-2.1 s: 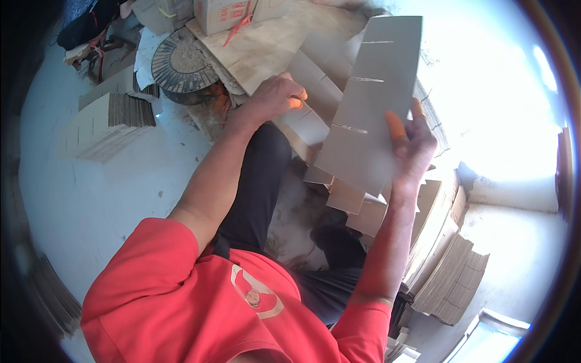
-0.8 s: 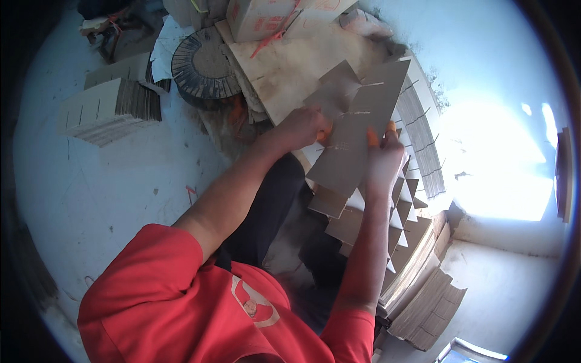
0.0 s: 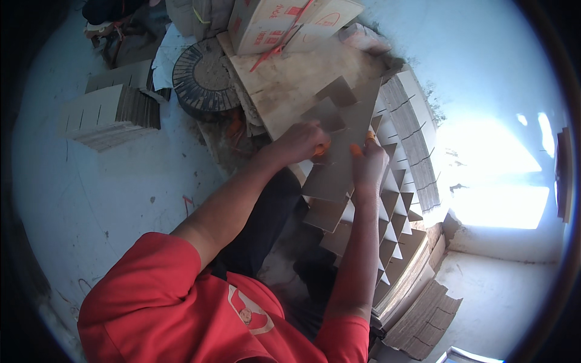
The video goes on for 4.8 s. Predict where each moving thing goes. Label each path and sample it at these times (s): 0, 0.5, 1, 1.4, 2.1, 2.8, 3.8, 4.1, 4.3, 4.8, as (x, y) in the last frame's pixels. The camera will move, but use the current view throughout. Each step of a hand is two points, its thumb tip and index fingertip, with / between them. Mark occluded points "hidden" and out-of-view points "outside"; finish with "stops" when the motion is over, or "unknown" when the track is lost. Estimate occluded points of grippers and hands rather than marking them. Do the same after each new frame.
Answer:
cardboard divider grid: (385, 186) (383, 181) (374, 173) (366, 173) (338, 188) (304, 62) (304, 85) stops
short slotted cardboard strip: (345, 145) (345, 137) (336, 148) (329, 149) hidden hidden hidden hidden hidden hidden
short slotted cardboard strip: hidden hidden hidden hidden (401, 269) (390, 266) (400, 264) (422, 271) (402, 233) (440, 232)
left hand: (319, 150)/(320, 147) (326, 140)/(328, 138) (328, 141)/(332, 137) (326, 146)/(352, 129) (326, 143)/(336, 140) (271, 90)/(279, 78) (329, 154)/(335, 145) (358, 211)/(359, 200) (386, 205)/(384, 205) (429, 201)/(427, 196)
right hand: (354, 148)/(364, 143) (356, 134)/(360, 134) (343, 144)/(346, 142) (391, 164)/(400, 171) (347, 196)/(350, 187) (388, 274)/(400, 273) (407, 275)/(404, 281) (422, 278)/(416, 281) (406, 248)/(402, 251) (414, 255)/(421, 253)

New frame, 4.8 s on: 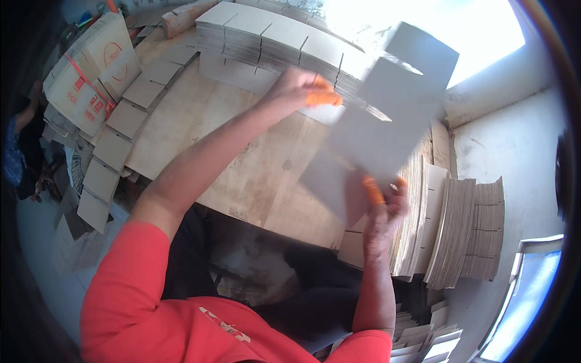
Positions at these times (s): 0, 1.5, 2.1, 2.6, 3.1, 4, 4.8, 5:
short slotted cardboard strip: (381, 127) (428, 136) (411, 138) (404, 142) (403, 142) (409, 139) (397, 143) (397, 145)
long slotted cardboard strip: (281, 32) (275, 110) (257, 140) (280, 159) (277, 160) (281, 169) (274, 205) (274, 204)
long slotted cardboard strip: hidden (293, 40) (293, 40) (291, 38) (287, 43) (281, 92) (281, 156) (274, 154)
left hand: (333, 100)/(331, 95) (331, 144)/(337, 138) (317, 192)/(322, 184) (344, 78)/(338, 72) (345, 75)/(343, 73) (343, 126)/(354, 120) (360, 106)/(363, 85) (346, 90)/(354, 79)
right hand: (367, 183)/(380, 173) (393, 171)/(386, 174) (379, 172)/(377, 166) (372, 170)/(369, 167) (372, 166)/(368, 169) (372, 166)/(365, 171) (387, 169)/(389, 166) (388, 172)/(389, 169)

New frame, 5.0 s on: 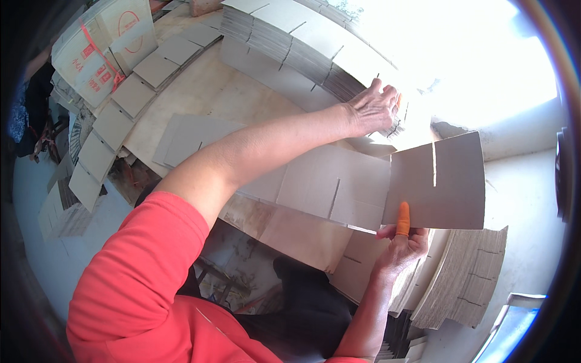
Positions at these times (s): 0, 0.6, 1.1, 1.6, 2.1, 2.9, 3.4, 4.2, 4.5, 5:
short slotted cardboard strip: (422, 186) (438, 192) (447, 203) (440, 295) (343, 224) (298, 224) stops
long slotted cardboard strip: (277, 227) (283, 227) (284, 226) (260, 239) (243, 199) (238, 218) (230, 213) (228, 222) (223, 220) (220, 221)
long slotted cardboard strip: (290, 180) (322, 187) (317, 206) (231, 342) (258, 204) (167, 222) stops
long slotted cardboard strip: (318, 34) (328, 38) (310, 62) (275, 110) (253, 127) (237, 150) stops
short slotted cardboard strip: hidden hidden hidden hidden (388, 212) (380, 218) (386, 222) (378, 209) (347, 197) (337, 198)
left hand: (377, 109)/(387, 99) (387, 101)/(388, 98) (388, 123)/(392, 118) (368, 163)/(372, 161) (320, 148)/(317, 141) (252, 210)/(254, 191) (254, 205)/(249, 199) (255, 211)/(251, 209) (254, 211)/(252, 209) (255, 220)/(253, 213)
right hand: (405, 210)/(406, 207) (400, 211)/(404, 204) (393, 216)/(402, 200) (395, 208)/(395, 202) (338, 176)/(342, 177) (382, 244)/(391, 247) (389, 242)/(393, 254) (398, 256)/(414, 243) (369, 238)/(381, 224) (357, 229)/(362, 220)

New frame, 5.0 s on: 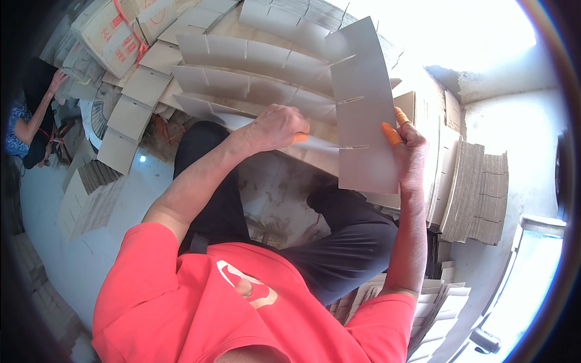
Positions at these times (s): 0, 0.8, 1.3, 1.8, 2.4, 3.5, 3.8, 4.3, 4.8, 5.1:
long slotted cardboard strip: (268, 91) (268, 91) (268, 91) (268, 91) (268, 91) (271, 82) (270, 83) (269, 83) (287, 97) (287, 97)
short slotted cardboard strip: (365, 111) (359, 111) (342, 111) (341, 112) (341, 114) (343, 114) (344, 116) (348, 116) (342, 116) (339, 117)
left hand: (301, 137)/(299, 132) (302, 60)/(301, 58) (304, 58)/(303, 58) (307, 56)/(308, 56) (316, 62)/(316, 58) (310, 90)/(310, 91) (309, 91)/(311, 91) (311, 90)/(312, 91) (324, 80)/(319, 75) (311, 61)/(312, 59)
right hand: (387, 129)/(388, 122) (381, 133)/(388, 117) (361, 125)/(361, 117) (359, 120)/(360, 119) (357, 120)/(359, 117) (358, 118)/(358, 102) (364, 121)/(368, 100) (362, 120)/(361, 104) (359, 107)/(368, 90) (354, 108)/(357, 92)

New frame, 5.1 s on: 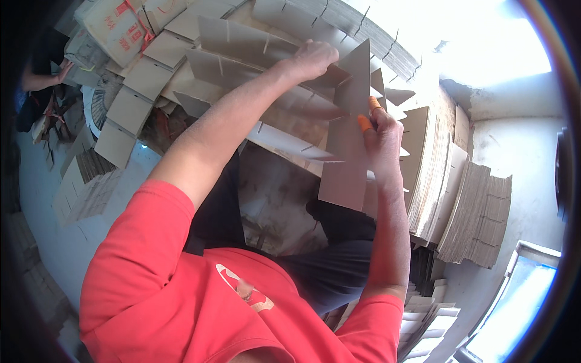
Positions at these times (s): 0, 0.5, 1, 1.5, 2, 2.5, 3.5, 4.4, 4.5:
long slotted cardboard strip: (283, 143) (283, 143) (230, 116) (269, 134) (269, 133) (287, 139) stops
long slotted cardboard strip: (295, 100) (295, 100) (295, 100) (295, 100) (295, 100) (286, 87) stops
short slotted cardboard strip: hidden hidden hidden (406, 165) (406, 165) (406, 165) (406, 165) (433, 163) (466, 160)
left hand: (323, 65)/(325, 63) (325, 63)/(329, 64) (332, 120)/(332, 104) (314, 148)/(309, 148) (310, 146)/(306, 146) (336, 117)/(330, 112) (336, 105)/(338, 101) (297, 132)/(298, 110) (296, 136)/(297, 113)
right hand: (365, 120)/(370, 104) (363, 117)/(366, 111) (361, 146)/(379, 123) (358, 165)/(374, 133) (363, 170)/(376, 134) (357, 174)/(374, 139) (346, 173)/(362, 143) (448, 177)/(450, 183) (460, 177)/(461, 184)

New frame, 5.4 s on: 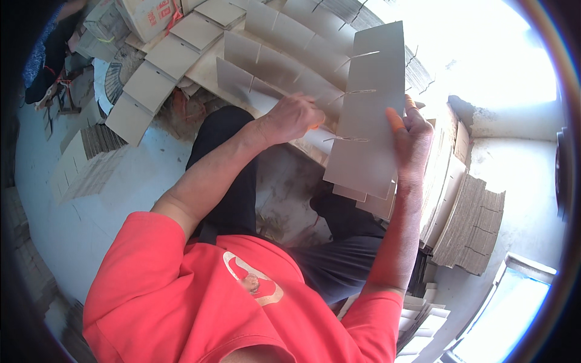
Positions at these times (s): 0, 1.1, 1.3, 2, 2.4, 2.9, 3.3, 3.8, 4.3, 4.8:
short slotted cardboard strip: (368, 111) (354, 114) (348, 111) (342, 111) (333, 115) (332, 112) (332, 112) (332, 112) (332, 112) hidden
short slotted cardboard strip: hidden (417, 168) (417, 168) (417, 168) (417, 168) (413, 166) (421, 165) (425, 167) (435, 134) (330, 74)
left hand: (310, 122)/(310, 123) (313, 126)/(312, 126) (316, 124)/(315, 125) (318, 119)/(319, 119) (317, 125)/(320, 118) (302, 117)/(309, 95) (300, 112)/(303, 89) (299, 112)/(300, 86) (285, 109)/(291, 90) (284, 99)/(282, 100)
right hand: (392, 112)/(406, 97) (375, 113)/(380, 98) (364, 110)/(368, 99) (342, 146)/(362, 117) (336, 156)/(354, 132) (413, 181)/(422, 183) (428, 177)/(427, 183) (437, 178)/(433, 186) (465, 139)/(468, 138) (368, 73)/(375, 67)

